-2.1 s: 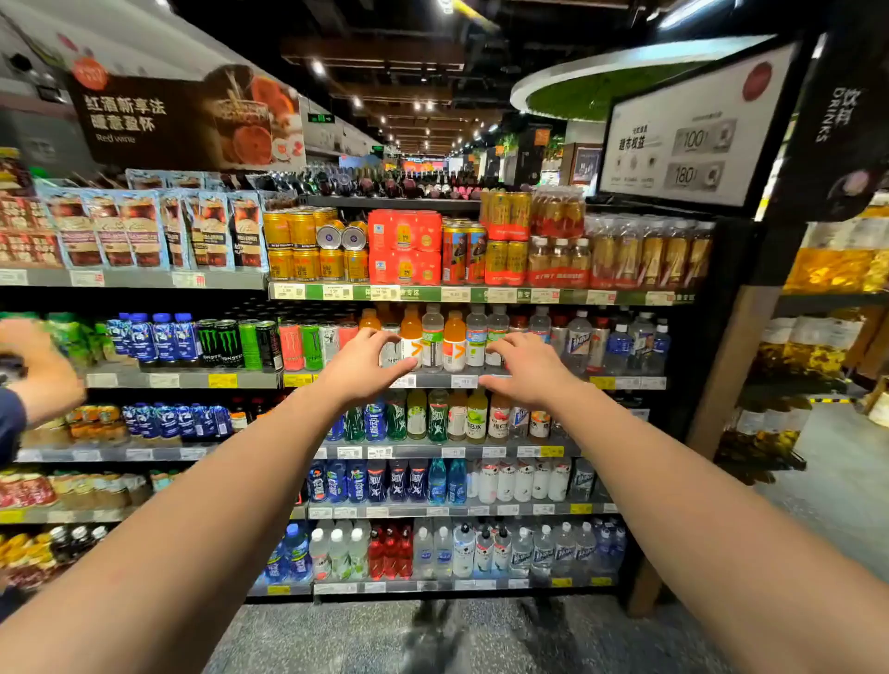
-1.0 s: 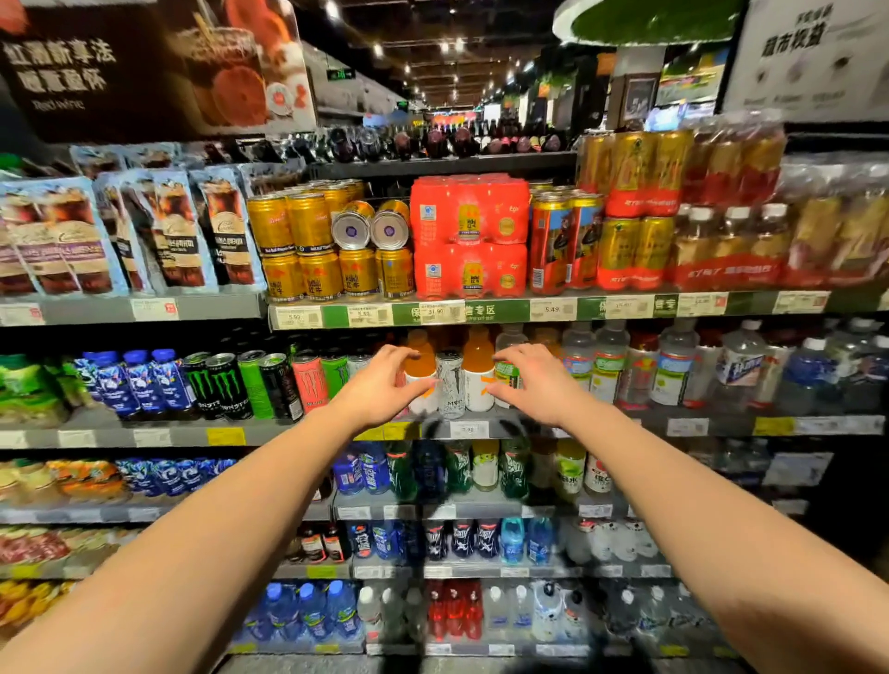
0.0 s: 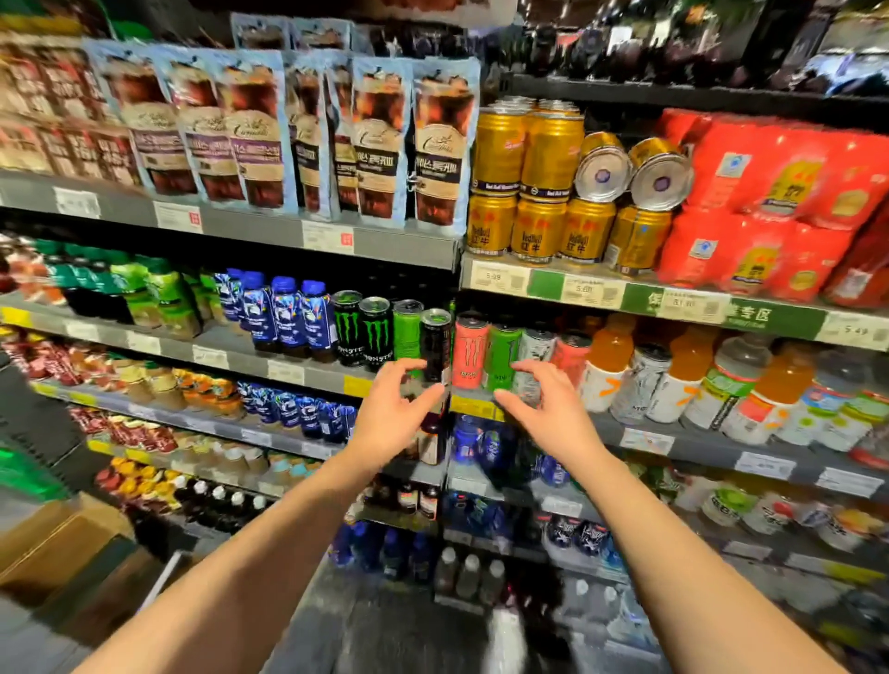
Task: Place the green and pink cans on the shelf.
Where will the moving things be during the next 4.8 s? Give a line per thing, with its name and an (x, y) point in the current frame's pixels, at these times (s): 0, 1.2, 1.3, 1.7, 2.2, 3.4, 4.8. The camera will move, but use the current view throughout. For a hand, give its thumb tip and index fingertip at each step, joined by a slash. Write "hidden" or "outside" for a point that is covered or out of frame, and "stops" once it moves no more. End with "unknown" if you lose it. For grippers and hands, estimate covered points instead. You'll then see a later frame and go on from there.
green Monster can: (407, 331) (406, 335) (410, 340) (395, 340) (351, 328) (425, 335) (433, 334)
black Monster can: (436, 343) (442, 341) (441, 343) (438, 346) (409, 332) stops
left hand: (439, 384)/(427, 363) (409, 351)/(398, 323) (414, 351)/(400, 325) (403, 352)/(382, 343) (352, 325)/(327, 324) (444, 341)/(425, 323) (478, 351)/(469, 337)
right hand: (497, 394)/(510, 368) (425, 349)/(441, 334) (425, 352)/(440, 336) (422, 352)/(440, 344) (393, 325)/(415, 316) (472, 343)/(472, 340) (488, 352)/(502, 340)

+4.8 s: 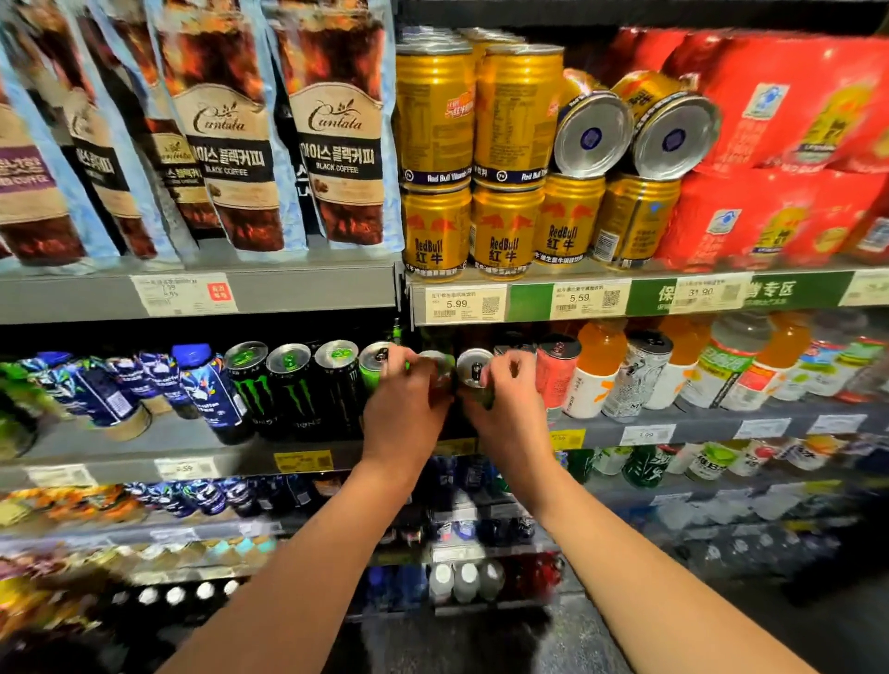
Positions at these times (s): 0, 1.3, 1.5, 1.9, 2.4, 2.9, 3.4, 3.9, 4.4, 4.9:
pink Monster can: (435, 375) (378, 420) (392, 418) (449, 405) (480, 385) (489, 372) (477, 367) (445, 371) (470, 376) (470, 376)
green Monster can: (475, 378) (428, 373) stops
white Monster can: (517, 364) (517, 364) (517, 364) (517, 364) (517, 364) (516, 376) (512, 375) (517, 390) (557, 399) (652, 403)
left hand: (450, 392)/(433, 375) (380, 428)/(348, 428) (393, 429)/(362, 427) (455, 412)/(426, 419) (497, 391)/(479, 375) (507, 372)/(502, 368) (491, 368)/(483, 374) (475, 385)/(464, 369) (507, 399)/(504, 388) (588, 380)/(561, 363)
right hand: (464, 391)/(478, 373) (412, 373)/(441, 367) (412, 379)/(444, 356) (489, 377)/(494, 360) (544, 391)/(542, 389) (526, 387)/(527, 352) (519, 372)/(521, 362) (499, 403)/(527, 393) (554, 403)/(596, 388) (654, 411)/(691, 387)

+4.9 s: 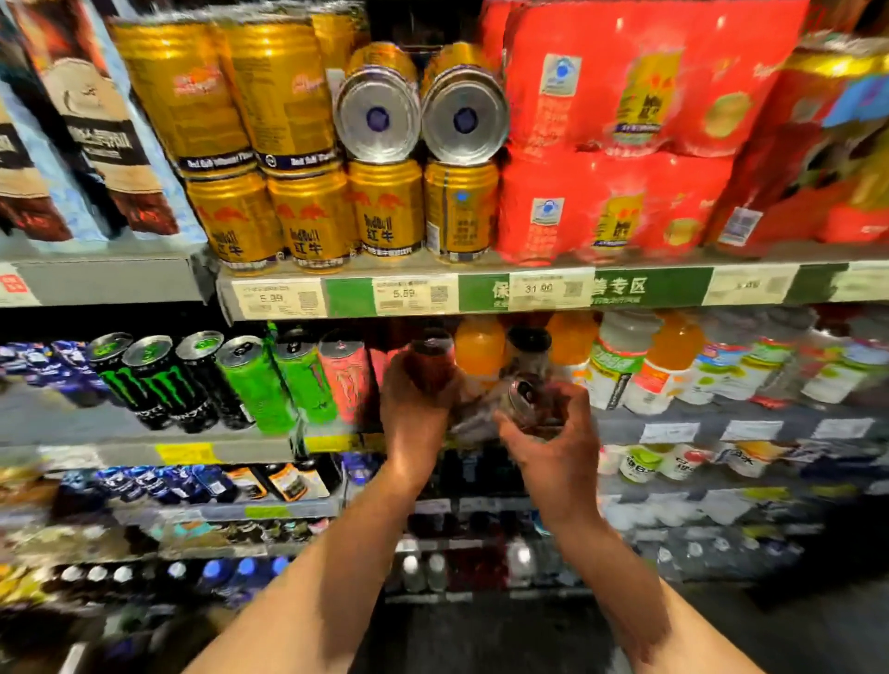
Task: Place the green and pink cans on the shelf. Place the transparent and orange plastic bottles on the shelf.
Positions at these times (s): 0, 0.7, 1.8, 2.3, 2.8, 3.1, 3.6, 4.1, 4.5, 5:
white Monster can: (503, 406) (460, 389) (428, 368) stops
pink Monster can: (431, 361) (394, 370) (390, 364) (393, 363) (390, 374) stops
orange drink bottle: (479, 350) (479, 350) (479, 350) (479, 350) (479, 350) (481, 359) (480, 353) (503, 352) (499, 370) (446, 400)
white Monster can: (528, 354) (528, 354) (528, 354) (528, 354) (525, 364) (522, 365) (540, 384) (571, 389) (567, 387) (523, 370)
left hand: (462, 379)/(439, 360) (422, 373)/(407, 357) (413, 377)/(367, 348) (408, 377)/(366, 359) (424, 394)/(388, 382) (497, 375)/(450, 337) (503, 363)/(447, 331) (523, 366)/(480, 335) (528, 387)/(478, 346) (471, 408)/(413, 379)
right hand: (494, 415)/(537, 391) (447, 406)/(482, 373) (420, 370)/(446, 336) (455, 389)/(472, 366) (517, 389)/(531, 365) (522, 388)/(537, 351) (527, 399)/(559, 393) (550, 402)/(591, 375) (544, 400)/(580, 363) (501, 379)/(534, 338)

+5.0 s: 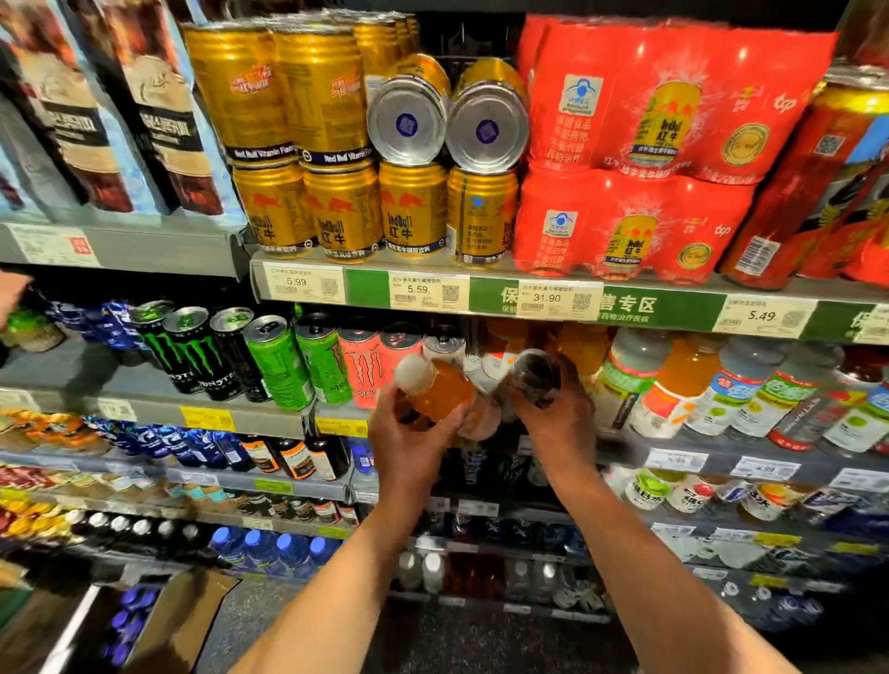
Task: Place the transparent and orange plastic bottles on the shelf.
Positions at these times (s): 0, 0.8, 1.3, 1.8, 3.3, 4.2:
orange drink bottle: (447, 396) (426, 401) (483, 394) (514, 383) (529, 370) (529, 370)
white Monster can: (528, 378) (487, 365) (485, 372) stops
clear bottle with green label: (625, 378) (625, 378) (625, 378) (625, 378) (629, 375) (611, 405)
orange drink bottle: (675, 388) (675, 388) (675, 388) (675, 388) (681, 380) (672, 409)
left hand: (469, 406)/(418, 373) (433, 416)/(401, 368) (508, 405)/(459, 372) (553, 395)/(494, 376) (651, 375)/(616, 365) (665, 419)/(596, 386)
right hand: (504, 383)/(542, 348) (461, 369)/(507, 339) (538, 396)/(543, 382) (596, 423)/(597, 420) (671, 390)/(699, 366) (652, 429)/(693, 384)

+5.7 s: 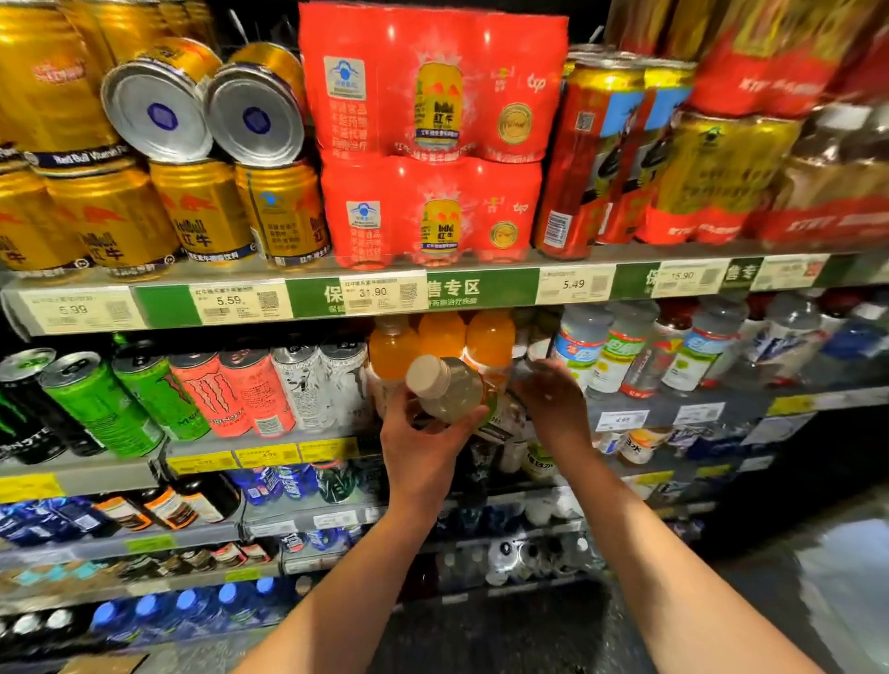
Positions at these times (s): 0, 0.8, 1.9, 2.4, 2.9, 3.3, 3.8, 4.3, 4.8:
clear bottle with green label: (463, 395) (530, 365) (538, 352) (536, 349) (536, 349) (541, 348) (536, 367) (492, 386) (534, 354)
clear bottle with blue label: (576, 347) (576, 347) (576, 347) (593, 345) (600, 345) (596, 342) (589, 348) (590, 348) (640, 361)
clear bottle with green label: (620, 347) (620, 347) (620, 347) (630, 340) (641, 333) stops
left hand: (485, 407)/(429, 369) (566, 360)/(493, 353) (571, 345)/(517, 325) (617, 356)/(600, 316) (603, 351)/(574, 319) (569, 340)/(527, 337) (572, 371)/(523, 343) (510, 392)/(453, 370) (577, 360)/(518, 329)
right hand: (515, 379)/(520, 373) (611, 382)/(609, 381) (605, 384)/(614, 381) (621, 362)/(656, 325) (619, 348)/(645, 322) (576, 362)/(602, 317) (568, 355)/(606, 321) (572, 347)/(612, 321) (624, 364)/(674, 346)

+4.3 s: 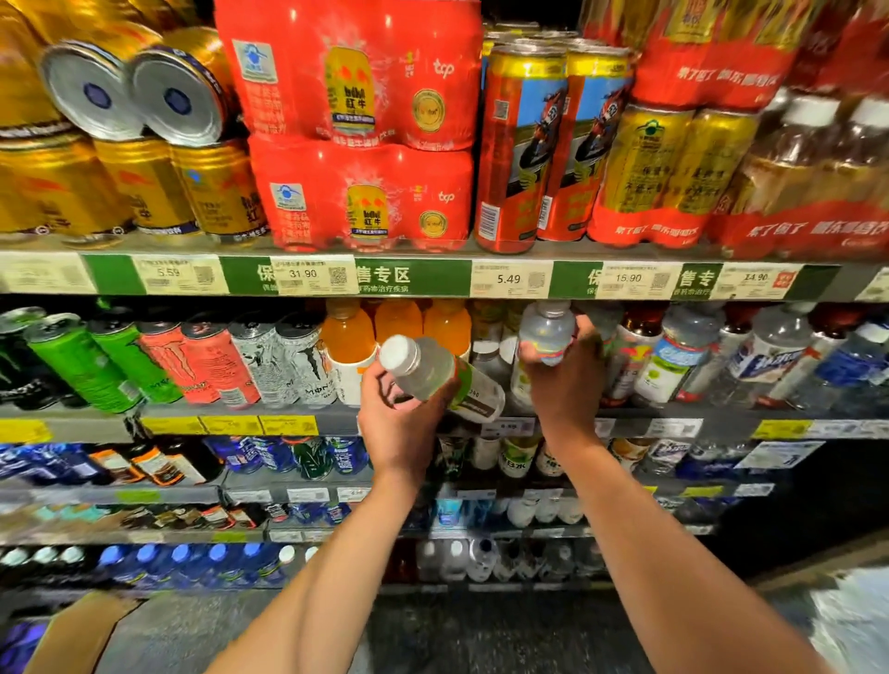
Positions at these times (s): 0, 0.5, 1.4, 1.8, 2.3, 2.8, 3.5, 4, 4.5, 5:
clear bottle with green label: (442, 378) (484, 350) (492, 346) stops
clear bottle with blue label: (543, 347) (582, 364) (727, 409) (701, 415) (686, 388) (633, 357) (598, 345) stops
clear bottle with green label: (601, 336) (601, 336) (601, 336) (601, 346) (570, 351) (556, 354) (550, 344) (549, 345) (564, 351) (564, 351)
left hand: (451, 384)/(400, 358) (517, 358)/(464, 323) (590, 370)/(560, 351) (621, 349)/(581, 338) (594, 364)/(544, 351) (585, 366)/(526, 344) (572, 363)/(526, 331) (574, 355)/(520, 332) (636, 369)/(622, 347) (662, 354)/(620, 322)
right hand: (526, 345)/(572, 322) (564, 366)/(624, 352) (730, 405)/(771, 383) (708, 419)/(730, 387) (689, 399)/(725, 363) (627, 359)/(664, 331) (580, 340)/(627, 315) (616, 352)/(638, 332) (685, 350)/(717, 325) (673, 345)/(706, 327)

